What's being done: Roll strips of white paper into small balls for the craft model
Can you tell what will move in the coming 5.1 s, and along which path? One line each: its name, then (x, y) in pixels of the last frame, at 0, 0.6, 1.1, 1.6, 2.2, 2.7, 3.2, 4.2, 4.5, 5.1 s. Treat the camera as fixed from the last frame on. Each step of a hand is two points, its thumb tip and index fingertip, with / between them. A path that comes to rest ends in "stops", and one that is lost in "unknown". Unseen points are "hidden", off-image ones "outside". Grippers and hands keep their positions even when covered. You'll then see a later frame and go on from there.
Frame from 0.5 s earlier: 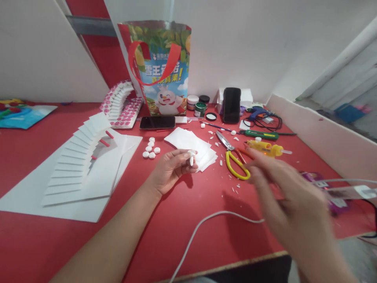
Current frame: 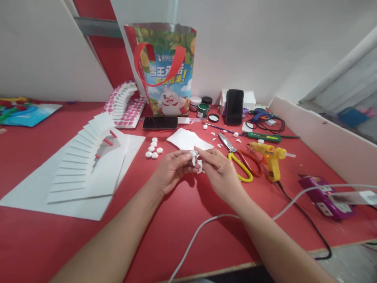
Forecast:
small white paper ball: (194, 157) (193, 160) (193, 158) (199, 164) (199, 159) (191, 154) (202, 157) (200, 157) (196, 154) (193, 152)
left hand: (197, 154)/(197, 154) (203, 160)/(198, 161) (194, 152)/(193, 152) (204, 161)/(208, 159) (200, 162)/(201, 156) (194, 156)/(194, 154) (204, 162)/(208, 154) (200, 159)/(200, 154) (196, 153)/(197, 150) (191, 154)/(192, 147)
right hand: (204, 161)/(193, 148) (204, 169)/(194, 153) (203, 164)/(195, 158) (201, 155)/(209, 174) (195, 171)/(204, 173) (230, 152)/(230, 155) (204, 159)/(206, 156) (204, 158)/(204, 155) (205, 156)/(202, 152) (239, 161)/(241, 157)

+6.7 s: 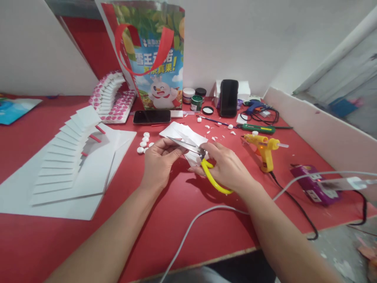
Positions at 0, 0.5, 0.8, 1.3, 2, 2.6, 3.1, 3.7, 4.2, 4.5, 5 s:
small white paper ball: (182, 143) (183, 143) (184, 141) (180, 143) (193, 151) (195, 153) (196, 155) (195, 155) (195, 155) (197, 158) (196, 154)
scissors with yellow and red handles: (204, 159) (203, 160) (206, 154) (212, 149) (223, 149) stops
left hand: (188, 146)/(181, 142) (187, 145)/(180, 143) (187, 144)/(182, 139) (182, 141)/(183, 146) (198, 153)/(192, 150) (199, 155)/(198, 152) (198, 156)/(199, 153) (200, 158)/(202, 153) (202, 158)/(198, 155) (201, 159)/(201, 158) (197, 157)/(200, 153)
right hand: (191, 167)/(199, 152) (191, 165)/(200, 155) (196, 157)/(204, 155) (200, 150)/(208, 148) (225, 151)/(225, 149) (195, 155)/(197, 154) (194, 157)/(196, 157) (196, 149)/(199, 158) (195, 151)/(198, 160) (197, 152)/(200, 160) (195, 152)/(198, 155)

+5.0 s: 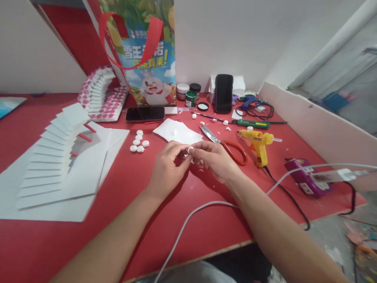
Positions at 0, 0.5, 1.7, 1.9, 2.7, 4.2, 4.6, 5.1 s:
small white paper ball: (190, 150) (188, 150) (179, 142) stops
scissors with yellow and red handles: (219, 143) (219, 143) (218, 138) (207, 148) (199, 155) stops
left hand: (191, 153)/(195, 150) (188, 154)/(190, 151) (181, 145)/(178, 137) (181, 144)/(177, 138) stops
right hand: (189, 149)/(193, 152) (193, 148)/(191, 146) (213, 147)/(215, 134) (195, 157)/(203, 143) (189, 161)/(198, 148) (185, 166)/(196, 148) stops

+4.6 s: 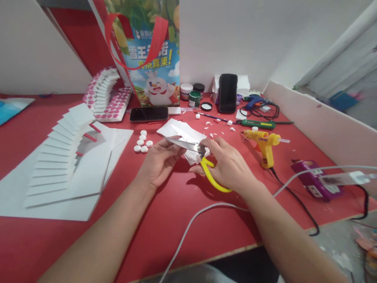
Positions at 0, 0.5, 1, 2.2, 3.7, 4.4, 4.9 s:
small white paper ball: (182, 141) (182, 142) (182, 141) (183, 142) (190, 150) (159, 147) hidden
scissors with yellow and red handles: (204, 156) (204, 157) (211, 148) (203, 156) (222, 143) (228, 143) (230, 142)
left hand: (183, 146)/(179, 137) (183, 145)/(178, 140) (183, 144)/(178, 137) (181, 145)/(179, 139) (194, 153)/(190, 146) (163, 149)/(165, 147) (157, 146)/(161, 149)
right hand: (189, 167)/(201, 149) (190, 165)/(199, 148) (197, 153)/(206, 143) (190, 166)/(199, 149) (214, 144)/(219, 139) (227, 147)/(231, 144) (226, 147)/(230, 144)

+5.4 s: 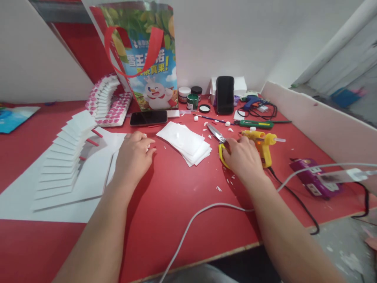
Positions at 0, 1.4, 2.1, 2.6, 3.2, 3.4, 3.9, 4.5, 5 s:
white paper strip: (181, 139) (223, 120) (161, 146) (186, 158) (194, 155) (194, 156) (195, 157) (195, 157) (193, 155)
left hand: (152, 147)/(158, 145) (197, 162)/(201, 145) (158, 132)/(153, 130) (176, 139)/(176, 143) (174, 145)/(178, 142) (170, 145)/(176, 144) (186, 152)/(182, 141) (184, 151)/(184, 149) (172, 148)/(175, 149)
right hand: (226, 147)/(228, 145) (230, 119)/(231, 131) (180, 157)/(185, 164) (187, 150)/(197, 149) (199, 144)/(194, 138) (200, 145)/(194, 142) (202, 146)/(196, 147) (191, 157)/(196, 153) (204, 153)/(201, 150)

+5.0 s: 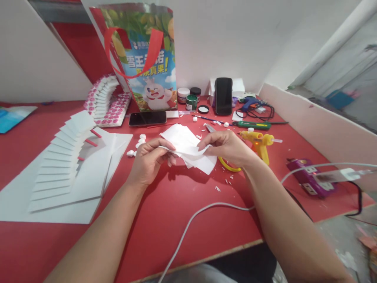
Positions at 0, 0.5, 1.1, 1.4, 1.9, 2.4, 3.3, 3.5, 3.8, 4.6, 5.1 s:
white paper strip: (192, 156) (192, 154) (192, 156) (192, 155) (193, 153) (194, 157) (193, 148) (195, 153) (214, 185) (208, 172) (206, 171)
left hand: (171, 148)/(174, 149) (176, 149)/(182, 143) (181, 146)/(182, 153) (178, 143)/(175, 155) (180, 147)/(185, 145) (177, 146)/(182, 149) (178, 147)/(177, 150) (180, 149)/(179, 155) (188, 159)/(188, 168) (188, 158)/(188, 162) (184, 157)/(185, 157)
right hand: (203, 153)/(200, 150) (194, 150)/(190, 139) (197, 144)/(188, 143) (202, 140)/(197, 143) (192, 153)/(195, 146) (200, 157)/(194, 155) (213, 141)/(211, 145) (224, 128)/(216, 126) (178, 161)/(181, 169) (184, 157)/(191, 166) (187, 156)/(191, 162)

